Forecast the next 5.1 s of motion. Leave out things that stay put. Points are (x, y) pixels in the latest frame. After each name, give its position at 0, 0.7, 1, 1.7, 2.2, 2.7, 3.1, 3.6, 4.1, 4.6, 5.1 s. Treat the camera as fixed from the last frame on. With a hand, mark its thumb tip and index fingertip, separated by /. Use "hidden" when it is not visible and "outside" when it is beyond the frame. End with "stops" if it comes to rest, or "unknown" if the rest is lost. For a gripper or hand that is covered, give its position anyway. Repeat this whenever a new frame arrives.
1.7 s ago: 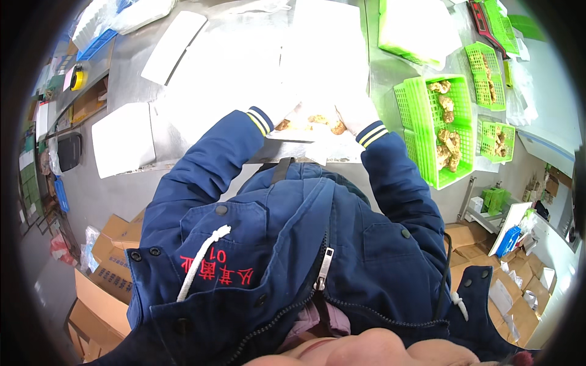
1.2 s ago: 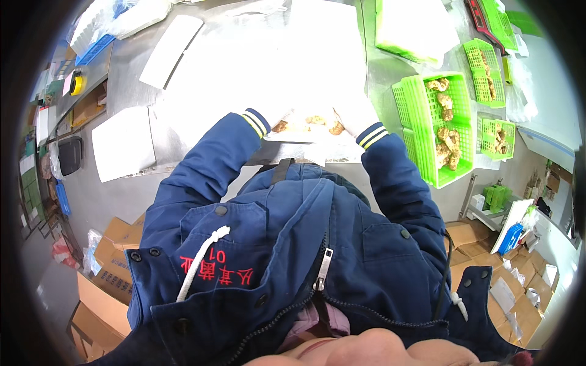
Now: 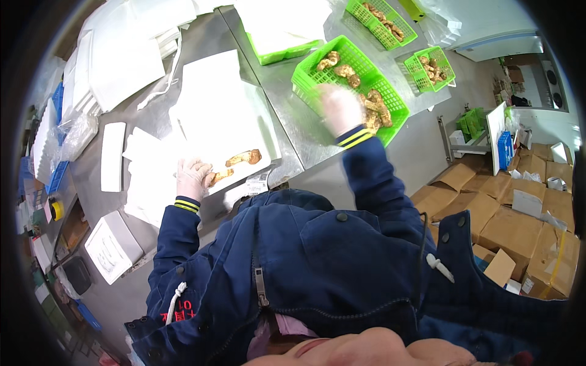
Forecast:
slender matsutake mushroom: (368, 104) (277, 101) (209, 157) (213, 159) stops
left hand: (210, 175)/(209, 169) (210, 173)/(206, 168) (210, 176)/(207, 172) (212, 177)/(208, 175) (216, 162)/(213, 155) (217, 160)/(214, 154) (207, 132)/(208, 132) (204, 130)/(209, 135) (208, 138)/(208, 144) (208, 150)/(205, 148) (219, 162)/(218, 146)
right hand: (317, 101)/(314, 94) (294, 105)/(294, 95) (222, 153)/(219, 145) (228, 155)/(223, 150) (227, 156)/(226, 147) (233, 152)/(230, 145) (248, 137)/(247, 130) (252, 137)/(252, 138) (251, 131)/(251, 129) (250, 135)/(250, 132) (243, 143)/(240, 137)

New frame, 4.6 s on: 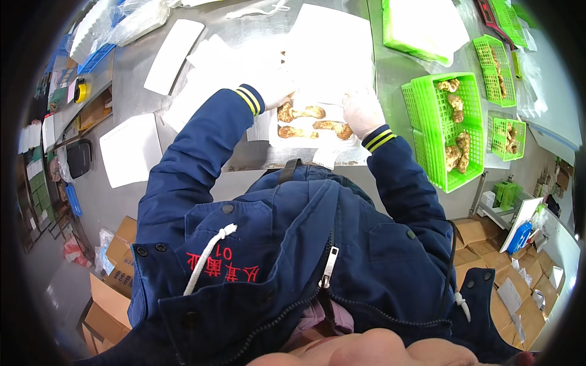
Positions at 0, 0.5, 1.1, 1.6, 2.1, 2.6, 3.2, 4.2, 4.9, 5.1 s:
large long dark-capped matsutake mushroom: (464, 151) (464, 151) (464, 151) (462, 139) (466, 139) (443, 132) (447, 132) (388, 84) (333, 97) (326, 95)
left hand: (293, 96)/(290, 92) (298, 115)/(304, 98) (286, 108)/(284, 98) (282, 107)/(280, 101) (282, 107)/(280, 101) (278, 107)/(276, 101) (288, 108)/(284, 103) (301, 106)/(300, 99) (314, 94)/(312, 83) (313, 91)/(314, 85)
right hand: (345, 106)/(344, 102) (332, 109)/(331, 101) (345, 111)/(337, 102) (458, 137)/(467, 135) (468, 136)/(475, 129) (455, 138)/(454, 120) (446, 135)/(454, 119) (391, 100)/(401, 77) (350, 91)/(345, 79) (336, 98)/(333, 84)

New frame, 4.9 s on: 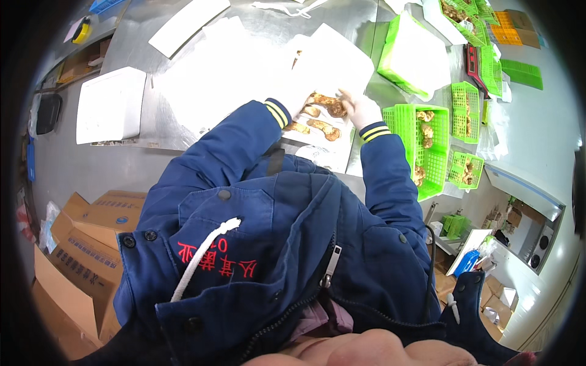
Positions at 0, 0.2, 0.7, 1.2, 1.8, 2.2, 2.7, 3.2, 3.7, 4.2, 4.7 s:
white paper liner sheet: (330, 81) (330, 81) (330, 81) (330, 81) (327, 82) (321, 81) (322, 83) (318, 86) (320, 85) (323, 85) (307, 81)
left hand: (310, 97)/(311, 87) (309, 95)/(310, 90) (302, 98)/(305, 90) (304, 102)/(303, 93) (305, 69)/(294, 50) (288, 79)/(289, 66) (295, 78)/(290, 54) (282, 83)/(272, 67) (285, 82)/(276, 80) (304, 91)/(310, 82) (286, 90)/(285, 84)
right hand: (342, 102)/(340, 91) (328, 105)/(328, 93) (327, 104)/(327, 95) (332, 112)/(332, 103) (354, 90)/(362, 86) (347, 95)/(352, 85) (342, 105)/(343, 94) (340, 98)/(350, 86) (346, 96)/(352, 86) (331, 100)/(332, 97) (317, 105)/(319, 105)

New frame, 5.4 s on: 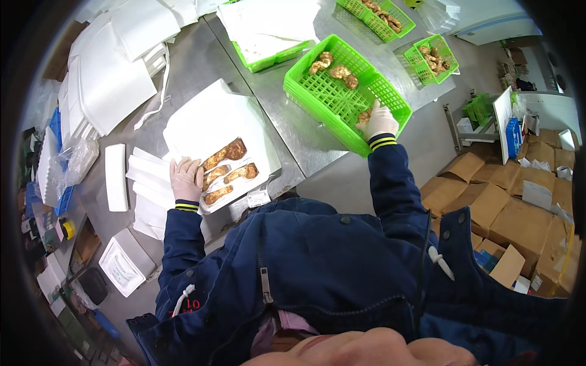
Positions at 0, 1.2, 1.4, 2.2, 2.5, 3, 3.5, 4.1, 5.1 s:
short thick matsutake mushroom: (365, 117) (189, 160) (193, 160) (190, 160) (190, 162) (196, 160) (203, 155) stops
left hand: (201, 169)/(199, 161) (202, 175)/(200, 174) (202, 176)/(201, 176) (175, 173)/(170, 165) (182, 168)/(177, 157) (201, 166)/(187, 154) (205, 163)/(199, 151) (176, 138)/(169, 130) (183, 146)/(174, 136)
right hand: (361, 122)/(378, 104) (209, 156)/(193, 145) (213, 155)/(199, 146) (198, 164)/(185, 147) (197, 158)/(187, 149) (201, 148)/(197, 139) (212, 149)/(206, 142) (229, 107)/(232, 89) (236, 121)/(233, 113)

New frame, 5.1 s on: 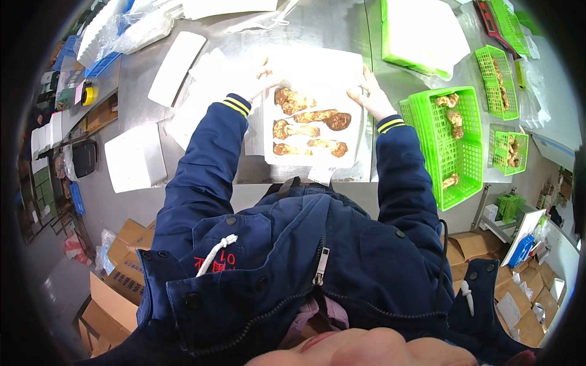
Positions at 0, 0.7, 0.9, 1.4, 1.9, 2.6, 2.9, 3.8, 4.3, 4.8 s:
stubby bulbous matsutake mushroom: (455, 124) (455, 124) (455, 124) (455, 124) (455, 124) (448, 124) (429, 92) (326, 93) (332, 95) (332, 95)
left hand: (280, 78)/(272, 63) (286, 80)/(275, 71) (286, 82)/(277, 74) (306, 100)/(305, 87) (296, 105)/(295, 89) (289, 103)/(291, 89) (296, 104)/(297, 90) (307, 104)/(311, 90) (305, 104)/(310, 90) (296, 96)/(292, 78)
right hand: (348, 92)/(347, 83) (351, 92)/(357, 84) (342, 94)/(339, 80) (332, 99)/(325, 93) (339, 99)/(332, 91) (445, 127)/(451, 127) (422, 105)/(433, 94) (319, 94)/(320, 90) (345, 80)/(341, 71) (354, 78)/(360, 66)

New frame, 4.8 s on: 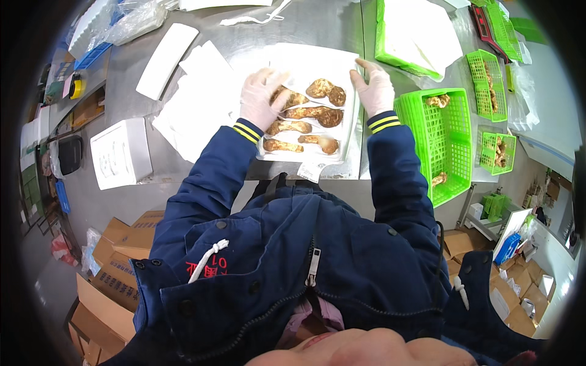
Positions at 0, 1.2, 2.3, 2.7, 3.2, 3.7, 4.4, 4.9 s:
small curved matsutake mushroom: (438, 101) (438, 101) (438, 101) (438, 101) (438, 101) (438, 101) (425, 94) (387, 54)
left hand: (286, 92)/(282, 74) (278, 68)/(272, 64) (277, 80)/(266, 81) (279, 74)/(277, 61) (287, 89)/(286, 83) (277, 90)/(281, 79) stops
right hand: (346, 75)/(352, 63) (341, 82)/(341, 74) (327, 77)/(326, 71) (330, 81)/(326, 78) (322, 91)/(327, 83) (404, 107)/(407, 102) (431, 92)/(426, 100) (386, 63)/(387, 50)

